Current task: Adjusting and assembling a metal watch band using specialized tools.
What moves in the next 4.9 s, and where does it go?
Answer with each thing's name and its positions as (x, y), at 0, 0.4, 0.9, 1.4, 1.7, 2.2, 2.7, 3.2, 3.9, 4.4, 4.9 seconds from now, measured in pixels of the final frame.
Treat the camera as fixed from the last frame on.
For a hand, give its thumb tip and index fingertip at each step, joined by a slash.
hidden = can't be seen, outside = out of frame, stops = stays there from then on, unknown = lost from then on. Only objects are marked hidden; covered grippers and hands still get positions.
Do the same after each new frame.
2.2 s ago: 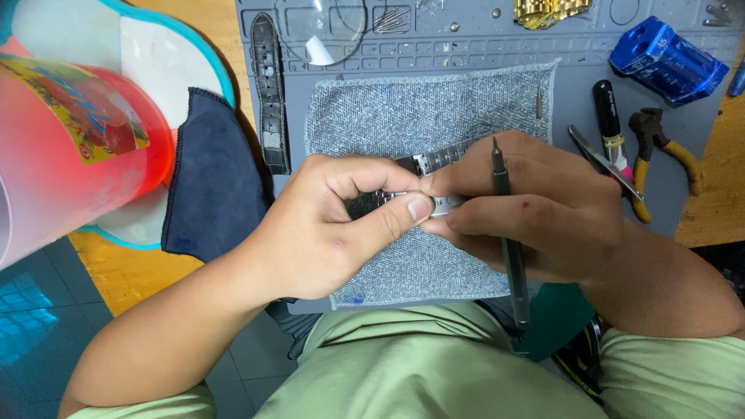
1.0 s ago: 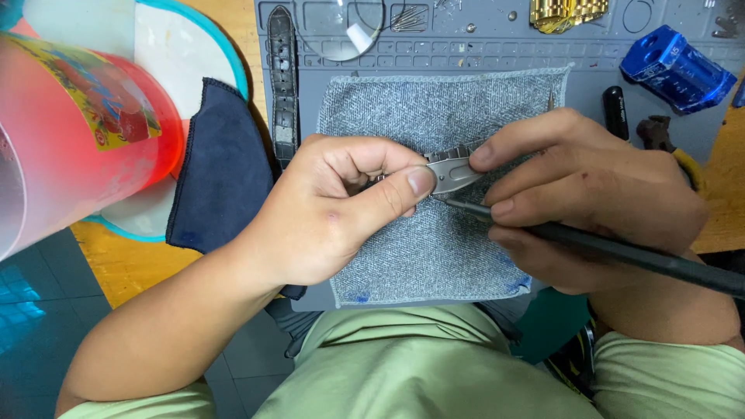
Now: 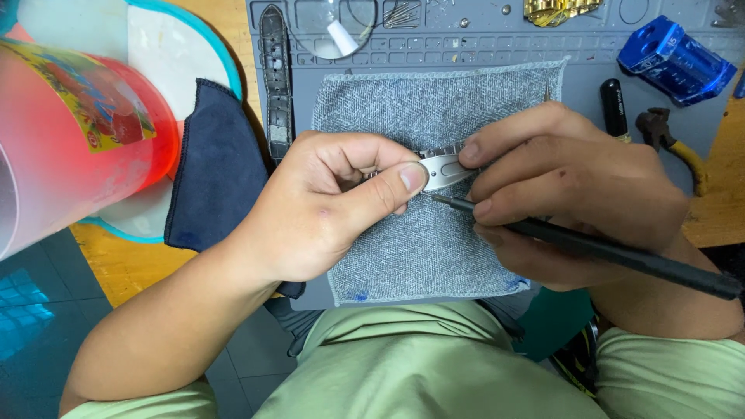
black spring bar tool: (588, 246) (586, 244) (581, 241) (579, 184) (523, 191) (516, 199) (516, 201) (519, 203) (597, 219) (590, 232) (585, 232)
right hand: (474, 226)/(486, 228) (469, 228)/(480, 229) (469, 222)/(476, 224) (516, 225)/(507, 169) (444, 209)/(469, 186) (440, 205)/(464, 200) (447, 207)/(458, 202) (453, 212)/(463, 205) (501, 225)/(516, 197) (480, 228)/(485, 226) (481, 230)/(482, 227)

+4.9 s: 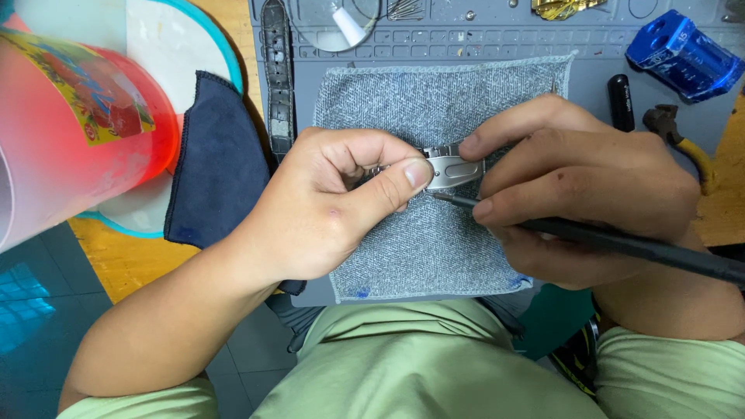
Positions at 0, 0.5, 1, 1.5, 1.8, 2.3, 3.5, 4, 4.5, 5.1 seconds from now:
silver metal watch with folding clasp: (439, 169) (438, 168) (435, 170) (433, 171) (433, 171) (434, 174) (429, 178) (433, 181) (434, 187) (441, 170)
black spring bar tool: (594, 234) (592, 230) (590, 233) (588, 222) (588, 221) (590, 230) (587, 203) (532, 196) (527, 210) (628, 195)
left hand: (421, 174)/(427, 194) (418, 174)/(424, 194) (416, 174)/(423, 194) (413, 174)/(424, 194) (415, 174)/(424, 194) (414, 176)/(421, 196) (409, 177)/(413, 203) (417, 183)/(427, 204) (423, 187)/(427, 207) (420, 174)/(427, 192)
right hand: (486, 230)/(487, 228) (483, 224)/(482, 224) (479, 225)/(478, 224) (481, 229)/(480, 215) (479, 228)/(479, 216) (470, 213)/(474, 223) (484, 197)/(495, 186) (449, 214)/(476, 185) (451, 216)/(475, 206) (541, 195)/(546, 164)

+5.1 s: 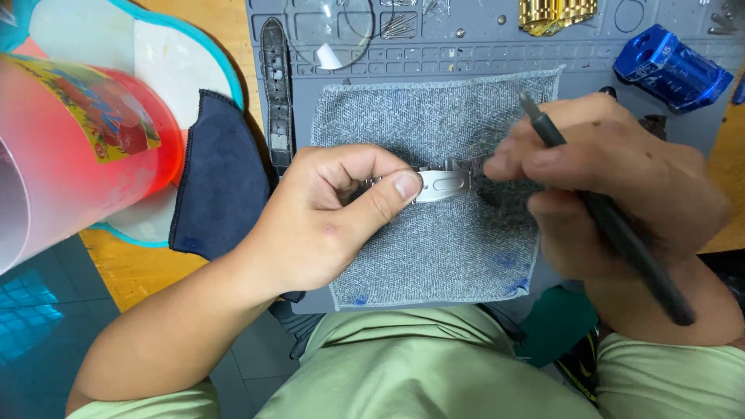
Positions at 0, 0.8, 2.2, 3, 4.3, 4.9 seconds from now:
silver metal watch with folding clasp: (431, 184) (409, 138) (409, 140) (408, 138) (431, 173) (422, 171)
black spring bar tool: (604, 209) (489, 245) (474, 241) (457, 241) (547, 194) (538, 225)
left hand: (410, 188)/(418, 204) (379, 144)/(400, 158) (380, 144)/(403, 156) (382, 144)/(401, 157) (410, 178)/(425, 182) (411, 192)/(415, 198)
right hand: (524, 209)/(528, 179) (423, 226)/(453, 205) (421, 218)/(437, 214) (413, 202)/(427, 209) (454, 202)/(490, 191) (457, 218)/(485, 225)

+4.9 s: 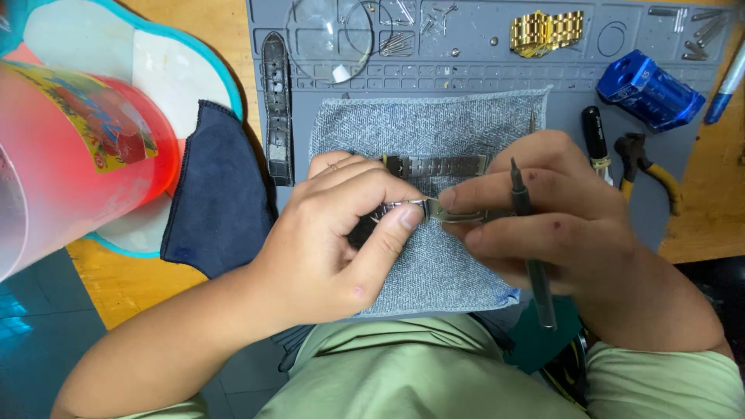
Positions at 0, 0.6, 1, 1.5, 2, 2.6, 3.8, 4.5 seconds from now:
silver metal watch with folding clasp: (419, 192) (369, 156) (383, 168) (395, 198) (394, 196) (449, 211) (462, 199) (464, 212)
black spring bar tool: (532, 247) (522, 256) (588, 239) (601, 207) (488, 133) (563, 206) (567, 229) (601, 164)
small metal spring bar pin: hidden (480, 204) (480, 204) (480, 204) (480, 204) (480, 204) (525, 176) hidden
left hand: (409, 215)/(413, 221) (413, 235)/(423, 228) (416, 248)/(413, 247) (425, 270)/(423, 266) (405, 265)/(411, 257) (414, 249)/(418, 261) (436, 224)/(446, 202) (441, 240)/(450, 213)
right hand: (452, 237)/(481, 247) (446, 240)/(468, 261) (480, 253)/(507, 230) (505, 165)/(510, 147) (454, 137)/(455, 126) (532, 187)/(550, 176) (573, 183)/(562, 182) (513, 151)/(522, 147)

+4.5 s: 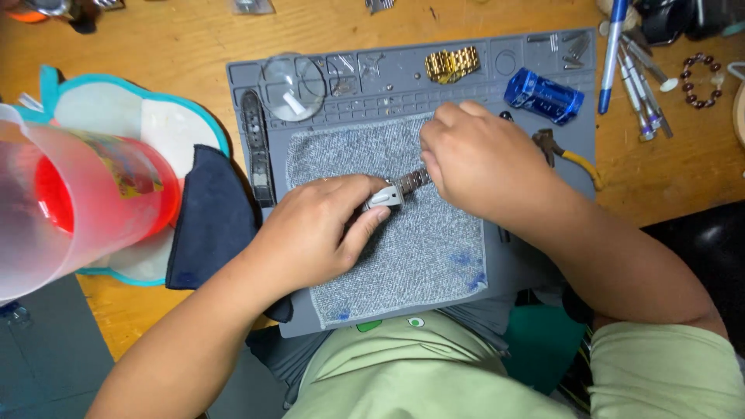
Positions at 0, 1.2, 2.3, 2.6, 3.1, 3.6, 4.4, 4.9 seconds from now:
silver metal watch with folding clasp: (393, 191) (397, 190) (384, 199) (377, 198) (364, 196) (372, 193) stops
small metal spring bar pin: hidden (452, 169) (407, 187) (401, 191) (391, 192) (409, 186) (416, 195) (415, 197)
left hand: (380, 214)/(384, 194) (379, 214)/(386, 199) (353, 217)/(387, 219) (354, 214)/(379, 179) (340, 228)/(383, 163) (381, 216)/(391, 171) (379, 196)/(391, 191) (382, 196)/(392, 194)
right hand: (431, 152)/(437, 148) (463, 185)/(462, 175) (412, 191)/(402, 183) (404, 202)/(396, 189) (393, 205)/(384, 192) (405, 195)/(401, 177) (417, 209)/(426, 176) (414, 208)/(419, 182)

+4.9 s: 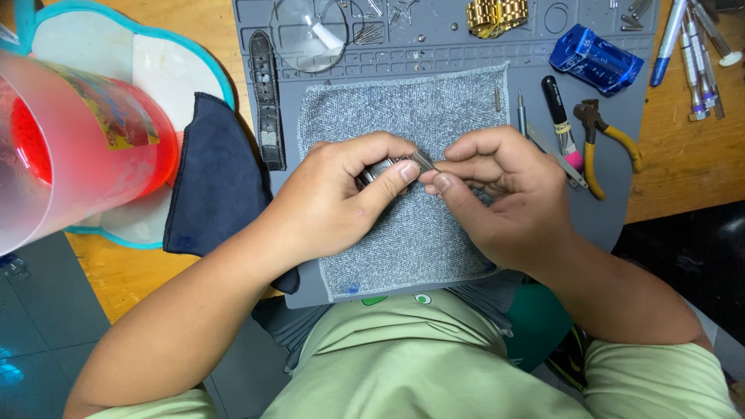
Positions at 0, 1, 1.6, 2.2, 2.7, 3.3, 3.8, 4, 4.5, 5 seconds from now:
silver metal watch with folding clasp: (398, 165) (398, 184) (389, 179) (388, 156) (380, 172) (400, 166) (395, 162) (392, 161) (390, 159) (385, 163)
left hand: (409, 170)/(420, 169) (408, 191)/(412, 187) (394, 194)/(407, 181) (357, 177)/(384, 100) (375, 197)/(392, 102) (396, 185)/(397, 150) (394, 181)/(405, 134) (396, 180)/(397, 125) (395, 177)/(381, 111) (398, 183)/(393, 144)
right hand: (443, 187)/(453, 157) (435, 203)/(416, 167) (424, 201)/(415, 169) (405, 172)/(404, 136) (396, 183)/(400, 154) (411, 180)/(413, 151) (410, 188)/(424, 165) (410, 185)/(425, 168) (411, 181)/(420, 170) (409, 182)/(418, 171)

